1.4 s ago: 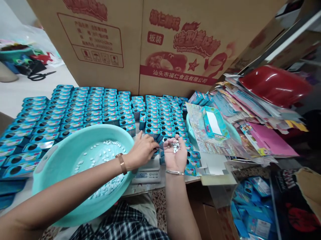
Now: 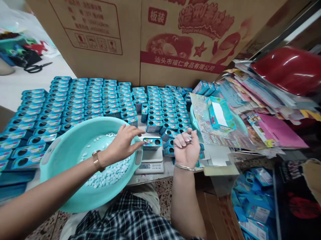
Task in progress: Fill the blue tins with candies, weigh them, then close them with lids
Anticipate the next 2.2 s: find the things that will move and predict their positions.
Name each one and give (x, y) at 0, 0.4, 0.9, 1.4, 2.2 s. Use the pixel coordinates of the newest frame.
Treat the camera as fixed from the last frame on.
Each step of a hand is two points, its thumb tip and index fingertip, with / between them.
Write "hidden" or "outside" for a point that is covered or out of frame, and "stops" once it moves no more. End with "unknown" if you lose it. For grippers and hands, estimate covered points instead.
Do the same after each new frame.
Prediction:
handful of white candies: (186, 140) (174, 137) (166, 137) (197, 140) (184, 139)
left hand: (144, 143)/(146, 134) (153, 144)/(155, 141) (150, 140)/(151, 138) (136, 140)/(137, 136) (153, 142)/(154, 145)
right hand: (195, 129)/(191, 131) (184, 127)/(177, 126) (178, 128)/(170, 127) (206, 132)/(202, 130) (194, 130)/(189, 131)

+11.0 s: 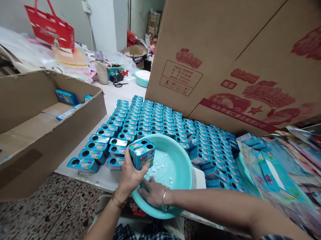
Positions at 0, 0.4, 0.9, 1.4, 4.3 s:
pair of blue candy tins: (142, 153) (141, 153) (153, 161) (163, 167) (140, 153)
left hand: (148, 161)/(132, 145) (147, 160)/(130, 145) (151, 170)/(148, 149) (159, 177)/(163, 156) (148, 159)/(136, 151)
right hand: (139, 188)/(142, 182) (135, 167)/(134, 168) (176, 156)/(177, 157) (186, 155)/(184, 154) (138, 168)/(137, 179)

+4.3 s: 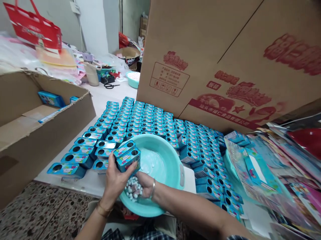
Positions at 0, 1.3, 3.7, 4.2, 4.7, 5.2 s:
pair of blue candy tins: (127, 155) (150, 171) (127, 159) (152, 170) (155, 167) (154, 167)
handful of white candies: (133, 188) (164, 168) hidden hidden hidden hidden
left hand: (135, 161)/(122, 153) (151, 178)/(150, 158) (136, 165)/(124, 155) (152, 179)/(147, 159) (156, 175)/(153, 156) (156, 177)/(151, 157)
right hand: (127, 171)/(125, 182) (172, 157)/(170, 154) unknown

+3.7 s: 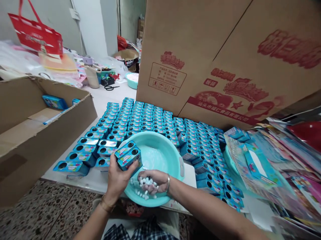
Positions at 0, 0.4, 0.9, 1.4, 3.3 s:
pair of blue candy tins: (128, 156) (152, 166) (154, 163) (153, 163) (129, 160)
left hand: (137, 161)/(124, 152) (152, 175)/(147, 155) (156, 171)/(152, 152) (156, 173)/(151, 154) (138, 165)/(123, 152)

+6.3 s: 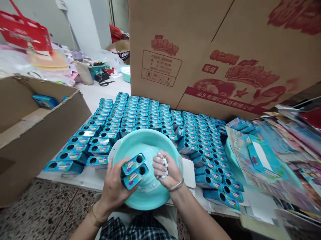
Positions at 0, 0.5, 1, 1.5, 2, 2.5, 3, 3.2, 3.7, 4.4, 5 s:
pair of blue candy tins: (134, 171) (145, 166) (140, 166) (124, 164) (127, 163) (125, 164) (125, 170) (132, 169) (137, 168) (124, 171) (118, 173)
handful of white candies: (164, 166) (159, 161) hidden hidden hidden hidden hidden hidden hidden hidden hidden
handful of white candies: hidden hidden hidden hidden hidden hidden (159, 170) (167, 157) (146, 168) hidden hidden
left hand: (137, 179)/(130, 161) (147, 176)/(141, 155) (141, 176)/(135, 154) (132, 172)/(119, 155) (133, 170)/(120, 155) (131, 171)/(117, 156) (130, 178)/(118, 157) (134, 179)/(127, 156) (139, 178)/(132, 156) (128, 181)/(123, 156) (122, 187)/(118, 157)
right hand: (160, 151)/(163, 159) (163, 146)/(157, 150) (165, 144)/(159, 147) (152, 186)/(152, 185) (147, 190)/(148, 186) (134, 200)/(141, 201) (152, 159)/(159, 173) (165, 145)/(168, 155) (161, 147)/(150, 147) (149, 155)/(149, 156) (159, 184)/(156, 166)

